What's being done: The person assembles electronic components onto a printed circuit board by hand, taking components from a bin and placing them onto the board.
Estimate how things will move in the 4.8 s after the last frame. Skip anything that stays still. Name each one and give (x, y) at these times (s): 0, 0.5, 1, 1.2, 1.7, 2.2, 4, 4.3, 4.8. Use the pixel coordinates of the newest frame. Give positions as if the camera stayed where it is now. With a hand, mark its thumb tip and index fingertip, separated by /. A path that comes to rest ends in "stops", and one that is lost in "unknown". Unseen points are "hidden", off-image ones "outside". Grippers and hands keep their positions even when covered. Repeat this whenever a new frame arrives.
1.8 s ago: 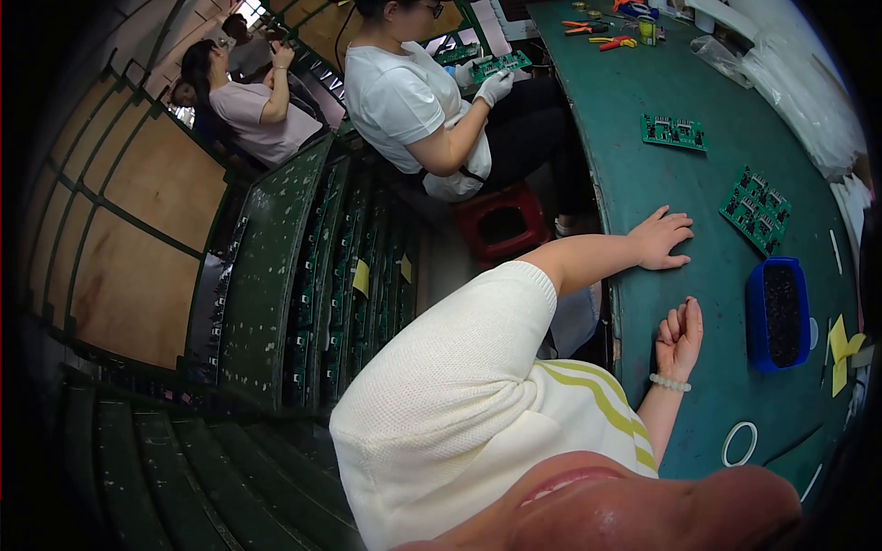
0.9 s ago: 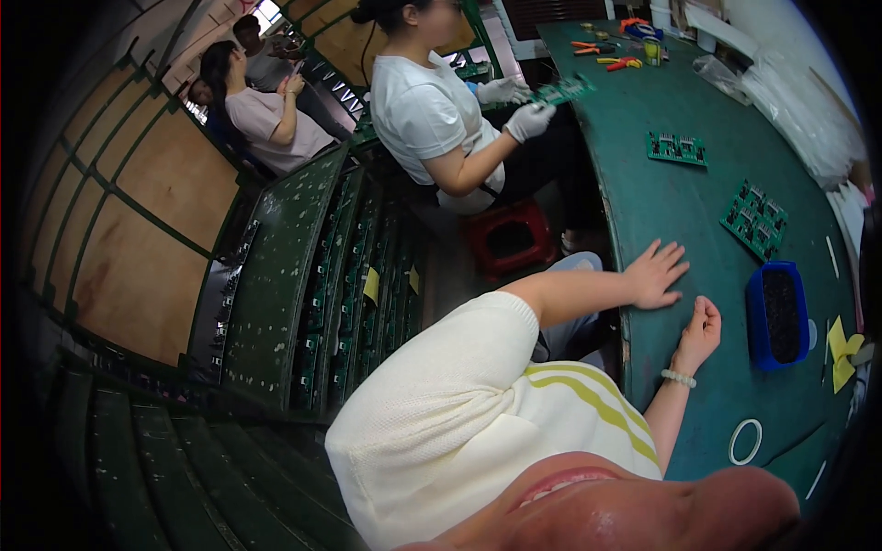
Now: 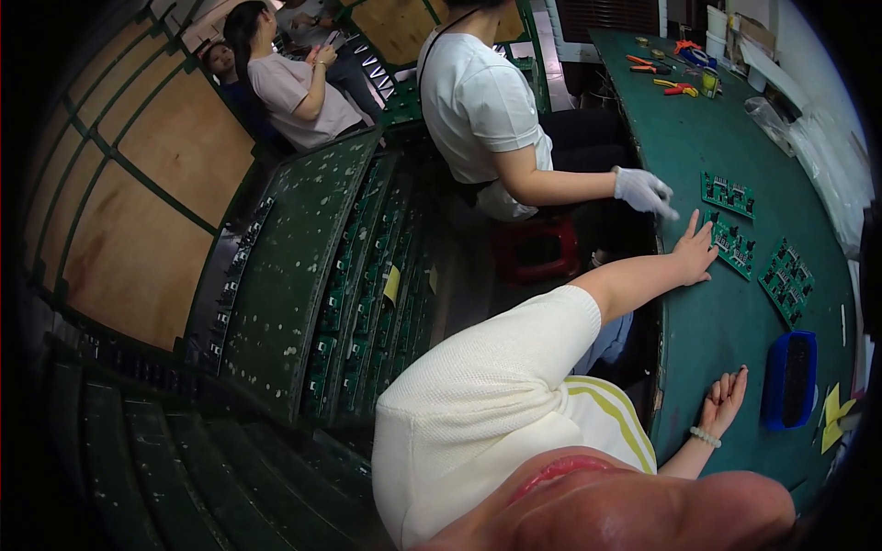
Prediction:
green circuit board with digit displays: (730, 245) (725, 296) (714, 357) (717, 368) (723, 360) (710, 359) (717, 359) (715, 354) (723, 360)
left hand: (709, 280)/(717, 247) (696, 325)/(706, 320) (682, 371)/(682, 358) (694, 376)/(693, 368) (698, 364)/(696, 368) (690, 333)/(694, 329) (697, 374)/(700, 367) (715, 378)/(718, 365) (718, 379)/(721, 366)
right hand: (748, 373)/(744, 365) (748, 377)/(745, 367) (731, 371)/(733, 369) (716, 383)/(720, 377) (697, 380)/(701, 370) (739, 389)/(735, 378) (723, 374)/(724, 378) (739, 371)/(732, 360) (726, 370)/(713, 372)

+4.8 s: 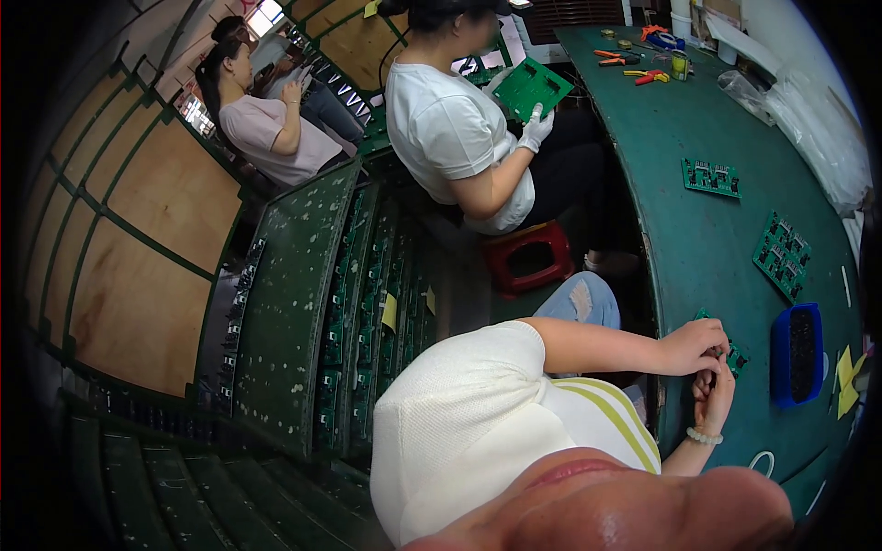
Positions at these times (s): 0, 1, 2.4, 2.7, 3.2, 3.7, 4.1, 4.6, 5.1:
green circuit board with digit displays: (722, 349) (712, 349) (707, 363) (705, 358) (715, 355) (712, 340) stops
left hand: (719, 368)/(720, 355) (702, 314)/(705, 312) (702, 342)/(701, 343) (706, 342)/(705, 340) (718, 345)/(722, 339) (725, 375)/(724, 368) (716, 362)/(717, 358) (726, 327)/(722, 323) (700, 337)/(703, 330)
right hand: (727, 357)/(714, 361) (743, 365)/(735, 355) (719, 359)/(723, 367) (724, 358)/(727, 361) (742, 350)/(740, 341) (742, 353)/(731, 340) (728, 357)/(723, 338) (731, 356)/(726, 340) (734, 373)/(732, 366)

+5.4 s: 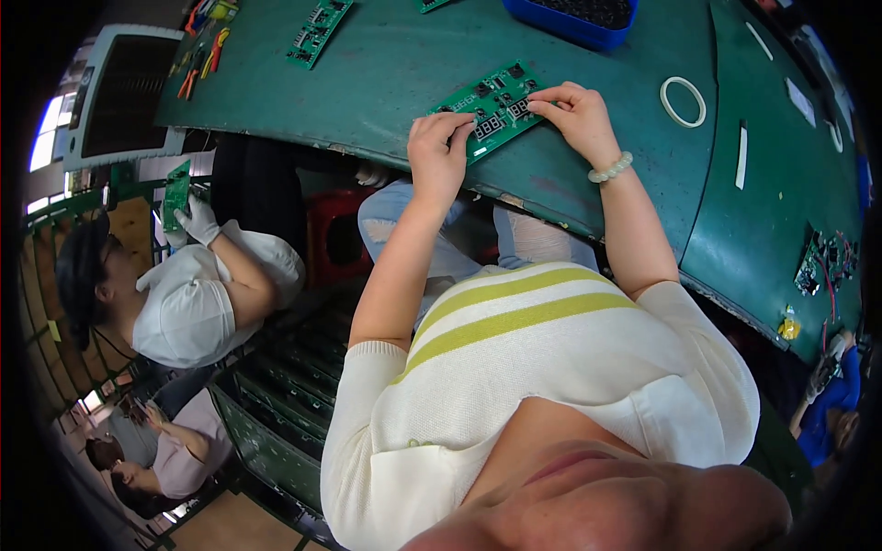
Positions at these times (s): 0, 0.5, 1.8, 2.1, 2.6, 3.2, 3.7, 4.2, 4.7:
green circuit board with digit displays: (491, 112) (489, 109) (500, 105) (476, 100) (471, 92) (468, 93) stops
handful of small black components: hidden hidden hidden (558, 105) (530, 135) hidden hidden hidden hidden
left hand: (472, 127)/(470, 121) (466, 123)/(467, 118) (475, 126)/(481, 117) (438, 116)/(449, 104) (508, 123)/(502, 109) (492, 110)/(496, 99) stops
right hand: (535, 108)/(536, 101) (515, 129)/(517, 124) (522, 124)/(528, 127) (555, 89)/(548, 80) (511, 112)/(505, 124) (524, 98)/(515, 95) (519, 96)/(517, 94) (510, 102)/(518, 99) (508, 102)/(513, 99)

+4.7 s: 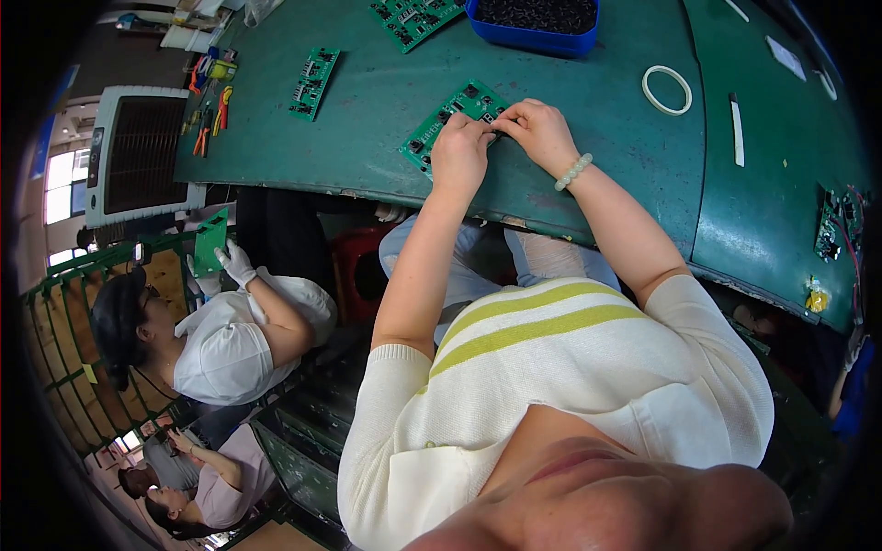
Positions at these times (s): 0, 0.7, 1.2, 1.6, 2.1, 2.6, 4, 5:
green circuit board with digit displays: (456, 124) (459, 124) (453, 129) (454, 131) (462, 139) (460, 147) (469, 155) (470, 155)
left hand: (492, 137)/(489, 131) (481, 142)/(465, 111) (483, 159)/(477, 134) (485, 161)/(483, 142) (485, 168)/(492, 148) (484, 176)/(484, 152) (489, 154)/(484, 140) (492, 133)/(486, 128)
right hand: (502, 126)/(507, 123) (495, 131)/(502, 131) (493, 138)/(497, 136) (503, 143)/(498, 138) (533, 98)/(518, 91) (519, 129)/(513, 124) (531, 108)/(521, 101) (516, 122)/(501, 123)

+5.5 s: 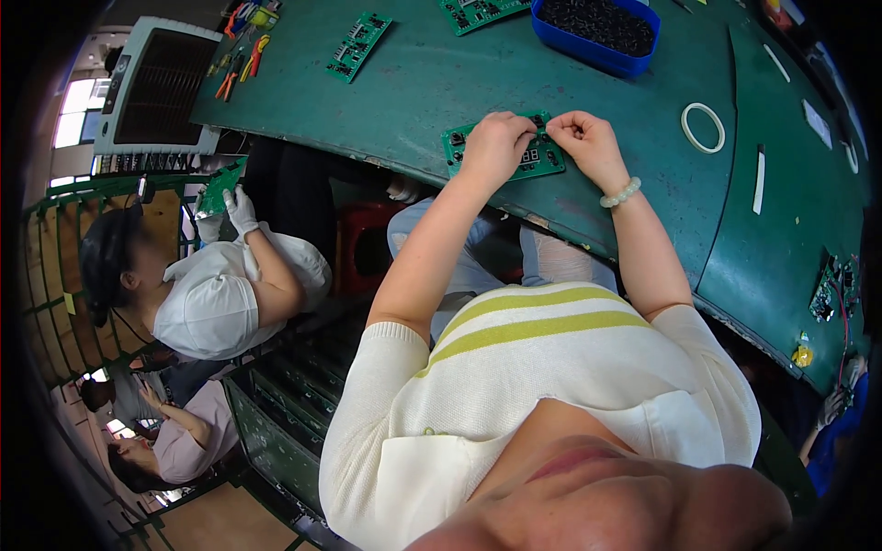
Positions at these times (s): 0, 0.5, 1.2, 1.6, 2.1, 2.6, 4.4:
left hand: (531, 137)/(531, 131) (539, 141)/(540, 137) (546, 128)/(546, 126) (550, 135)/(546, 133) (547, 135)/(541, 133) (552, 134)/(545, 132) (538, 173)/(512, 118)
right hand: (554, 129)/(553, 125) (550, 141)/(548, 136) (552, 136)/(551, 130) (552, 139)/(551, 133) (554, 128)/(554, 125) (581, 104)/(572, 97) (577, 96)/(571, 96)

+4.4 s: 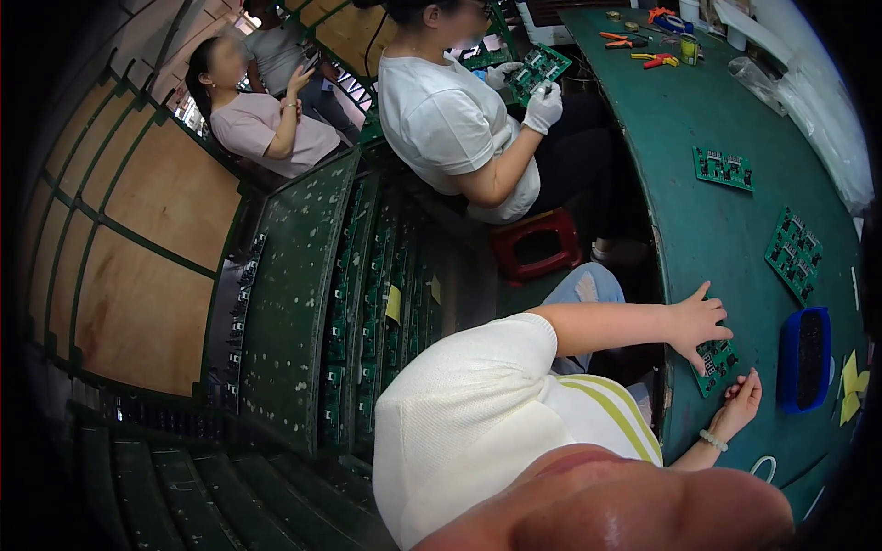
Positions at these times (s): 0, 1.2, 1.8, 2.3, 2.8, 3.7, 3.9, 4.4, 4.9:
green circuit board with digit displays: (710, 350) (712, 210) stops
left hand: (698, 377)/(729, 336) (695, 292)/(702, 263) (697, 293)/(702, 266) (696, 292)/(702, 266) (698, 292)/(704, 266) (709, 298)/(713, 270) (709, 299)/(713, 272) (600, 302)/(607, 275) (563, 313)/(564, 315)
right hand: (755, 375)/(753, 370) (750, 376)/(747, 369) (783, 357)/(787, 348) (803, 348)/(806, 358) (800, 349)/(798, 362) (832, 360)/(830, 355) (833, 355)/(832, 348) (833, 350)/(833, 338) (723, 277)/(715, 272)

